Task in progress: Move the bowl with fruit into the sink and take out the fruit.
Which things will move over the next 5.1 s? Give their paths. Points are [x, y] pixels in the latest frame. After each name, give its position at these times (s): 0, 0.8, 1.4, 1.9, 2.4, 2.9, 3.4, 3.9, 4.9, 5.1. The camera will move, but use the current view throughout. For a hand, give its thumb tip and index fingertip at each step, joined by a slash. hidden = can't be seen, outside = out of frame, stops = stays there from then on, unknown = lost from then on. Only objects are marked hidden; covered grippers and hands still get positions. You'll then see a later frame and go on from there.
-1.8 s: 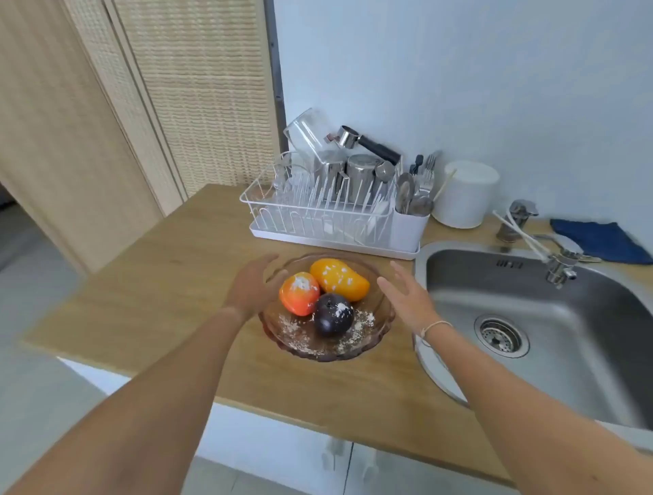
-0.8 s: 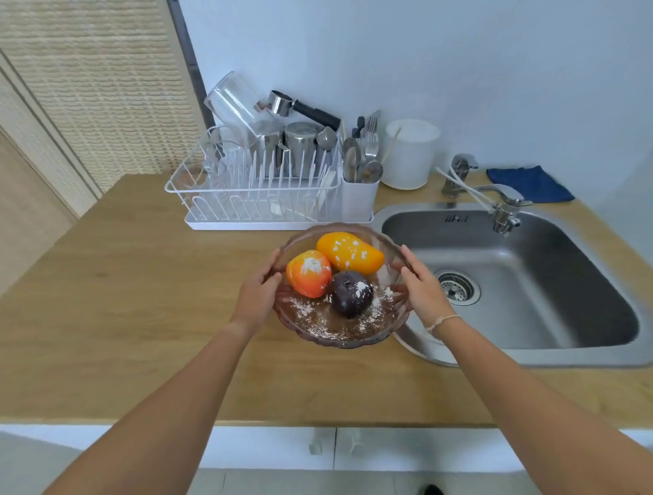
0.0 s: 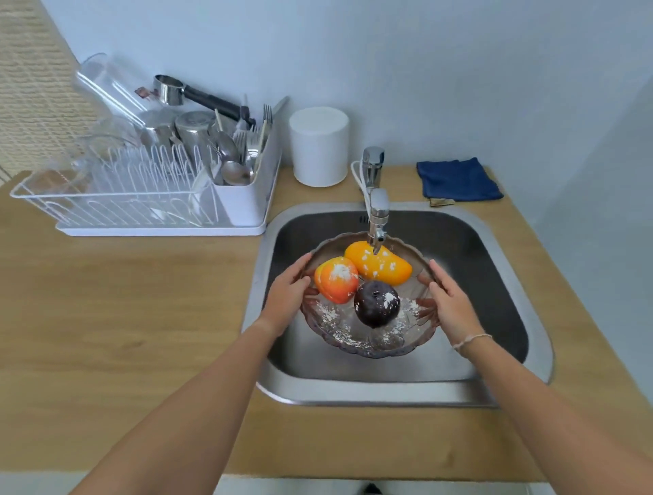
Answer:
scalloped tinted glass bowl: [370, 295] [361, 311] stops
red-yellow apple: [337, 280] [332, 298] [331, 303] [333, 302] [333, 302] [338, 298] [390, 246] [403, 253] [397, 262] [397, 262]
dark purple plum: [377, 304] [365, 319] [363, 324] [364, 321] [363, 326] [384, 297] [431, 272] [432, 278] stops
yellow mango: [379, 263] [367, 284] stops
left hand: [305, 281]/[311, 254] [309, 302]/[311, 278] [308, 301]/[312, 282] [340, 317]/[330, 278] [338, 317]/[333, 282] [347, 313]/[337, 279] [396, 261]/[387, 229] [409, 264]/[404, 236] [328, 279]/[322, 258] [319, 293]/[316, 271]
right hand: [430, 282]/[426, 258] [406, 307]/[409, 285] [404, 309]/[407, 286] [363, 339]/[360, 299] [361, 346]/[356, 301] [378, 316]/[384, 276] [419, 282]/[439, 255] [421, 286]/[442, 262] [398, 291]/[411, 261] [376, 302]/[381, 269]

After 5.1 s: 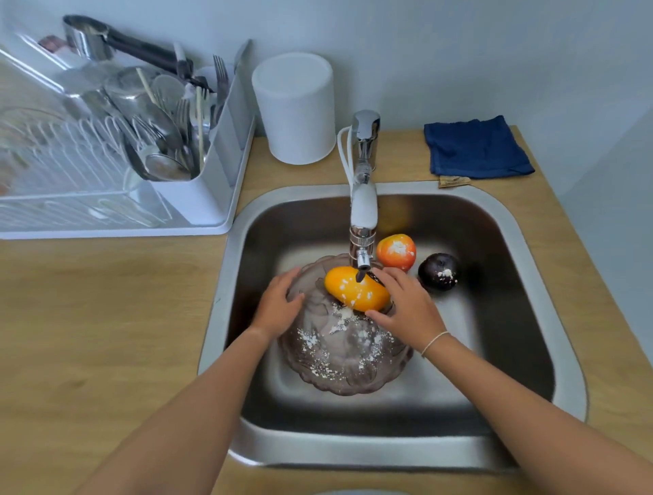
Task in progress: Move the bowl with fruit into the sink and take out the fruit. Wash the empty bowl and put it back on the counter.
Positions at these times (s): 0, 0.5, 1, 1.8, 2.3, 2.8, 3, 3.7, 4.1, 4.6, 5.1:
scalloped tinted glass bowl: [346, 326] [346, 326] [347, 326] [351, 325] [345, 304] [335, 295] [322, 294] [323, 286] [325, 286] [321, 298] [320, 305]
yellow mango: [357, 289] [351, 289] [385, 295] [447, 353] [468, 408] stops
left hand: [301, 296]/[298, 269] [285, 305]/[299, 270] [288, 305]/[299, 272] [290, 310]/[299, 271] [280, 289]/[286, 247] [258, 278]/[267, 233] [245, 278]/[250, 230] [245, 271]/[248, 224] [246, 269]/[251, 223] [245, 275]/[254, 230] [246, 276]/[259, 232]
right hand: [366, 311]/[374, 269] [356, 309]/[360, 264] [389, 314]/[398, 265] [444, 357]/[460, 307] [432, 320]/[458, 263] [395, 196]/[407, 152] [367, 166]/[374, 128] [359, 128]/[356, 126] [364, 114]/[362, 117] [378, 174]/[381, 152] [365, 327]/[365, 310]

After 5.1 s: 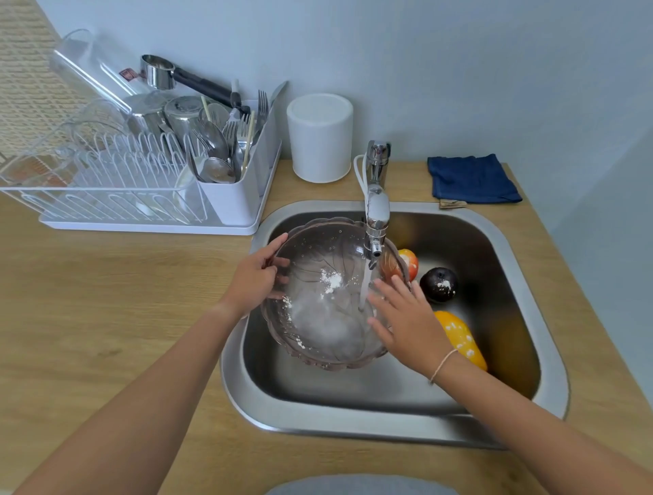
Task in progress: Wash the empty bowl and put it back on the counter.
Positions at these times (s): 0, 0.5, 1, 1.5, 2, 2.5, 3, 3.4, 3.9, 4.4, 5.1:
scalloped tinted glass bowl: [336, 293] [334, 289] [336, 299] [336, 297] [337, 295] [339, 297] [345, 311] [345, 310] [344, 321] [346, 341] [369, 312]
left hand: [269, 270]/[284, 233] [270, 266]/[283, 229] [275, 274]/[290, 238] [270, 277]/[284, 239] [271, 279]/[283, 242] [276, 279]/[285, 241] [338, 307]/[343, 276] [353, 324]/[363, 297] [359, 313]/[363, 286] [360, 306]/[374, 282] [330, 333]/[321, 341]
right hand: [373, 320]/[372, 308] [351, 357]/[354, 331] [388, 320]/[379, 293] [382, 331]/[368, 315] [391, 292]/[392, 259] [404, 291]/[398, 252] [411, 302]/[401, 265] [414, 301]/[406, 265] [410, 309]/[399, 273] [404, 320]/[393, 281] [429, 306]/[425, 274]

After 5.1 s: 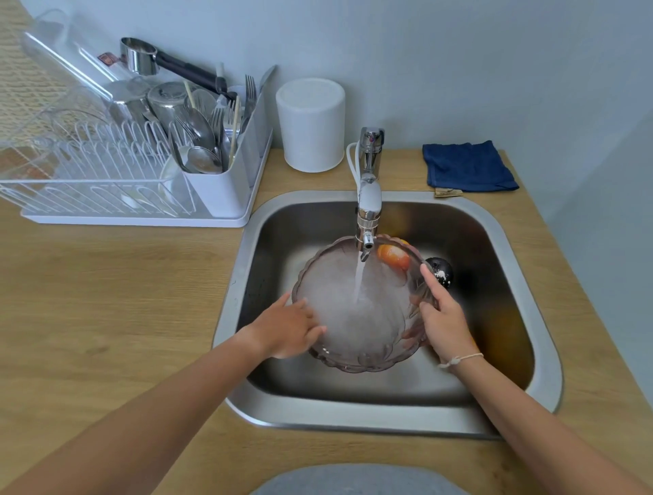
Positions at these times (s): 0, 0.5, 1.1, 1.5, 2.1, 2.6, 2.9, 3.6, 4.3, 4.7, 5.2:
scalloped tinted glass bowl: [362, 304] [364, 296] [368, 287] [371, 286] [361, 306] [356, 298] [350, 301] [354, 303] stops
left hand: [322, 326]/[314, 333] [339, 350]/[344, 340] [345, 351]/[347, 343] [319, 319]/[317, 296] [299, 310]/[291, 273] [291, 307]/[285, 268] [283, 305]/[279, 268] [286, 311]/[283, 272] stops
right hand: [422, 297]/[418, 265] [421, 295]/[420, 262] [424, 285]/[426, 252] [427, 287]/[430, 254] [417, 301]/[426, 263] [411, 297]/[420, 257] [406, 303]/[415, 264] [410, 302]/[420, 266] stops

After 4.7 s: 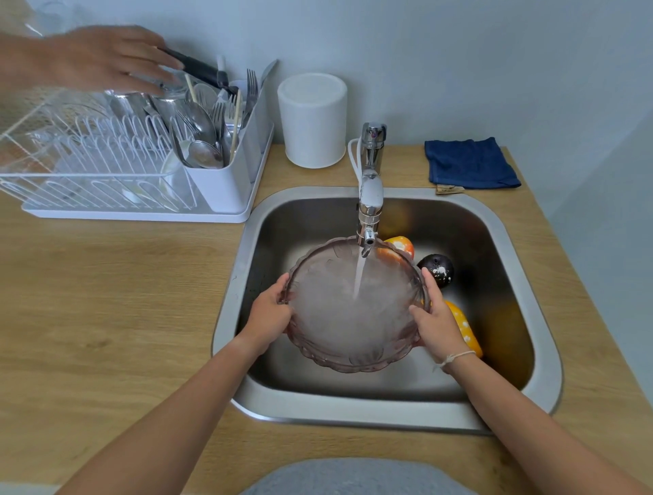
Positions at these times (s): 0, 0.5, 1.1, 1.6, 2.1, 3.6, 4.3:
scalloped tinted glass bowl: [354, 304] [357, 302] [352, 300] [349, 293] [349, 289] [344, 274] [344, 275]
left hand: [288, 311]/[286, 273] [289, 310]/[286, 271] [284, 308]/[281, 268] [284, 302]/[280, 260] [284, 300]/[279, 255] [277, 285]/[270, 242] [277, 286]/[271, 242]
right hand: [412, 303]/[421, 266] [413, 300]/[423, 264] [406, 299]/[417, 263] [403, 305]/[417, 259] [400, 309]/[418, 257] [400, 302]/[422, 251] [399, 301]/[424, 253]

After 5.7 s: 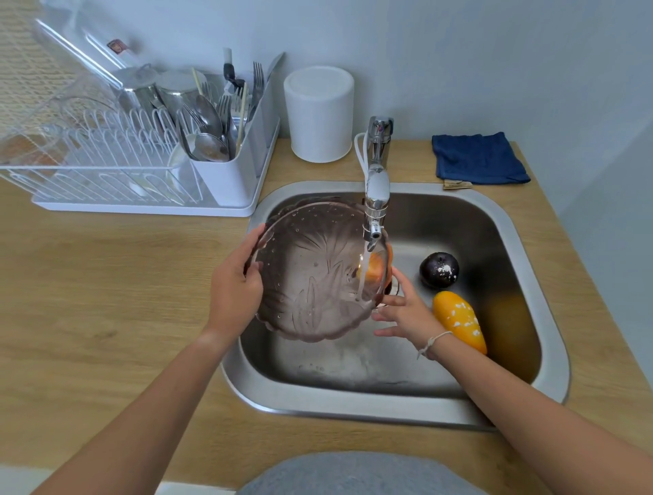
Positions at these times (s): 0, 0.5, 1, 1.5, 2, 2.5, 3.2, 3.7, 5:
scalloped tinted glass bowl: [320, 269] [315, 269] [310, 287] [283, 272] [279, 267] [284, 266] [285, 254] [277, 240] [266, 248]
left hand: [255, 266]/[265, 221] [251, 272]/[254, 228] [247, 247]/[269, 220] [241, 205]/[267, 193] [256, 192]/[280, 187] [269, 192]/[290, 184] [274, 185]/[298, 167] [266, 171]/[299, 147] [262, 179]/[294, 146]
right hand: [376, 315]/[386, 268] [377, 299]/[383, 262] [372, 318]/[375, 288] [323, 334]/[318, 315] [303, 336]/[295, 319] [303, 335]/[296, 320] [296, 328]/[300, 301] [276, 320]/[302, 291] [265, 333]/[289, 297]

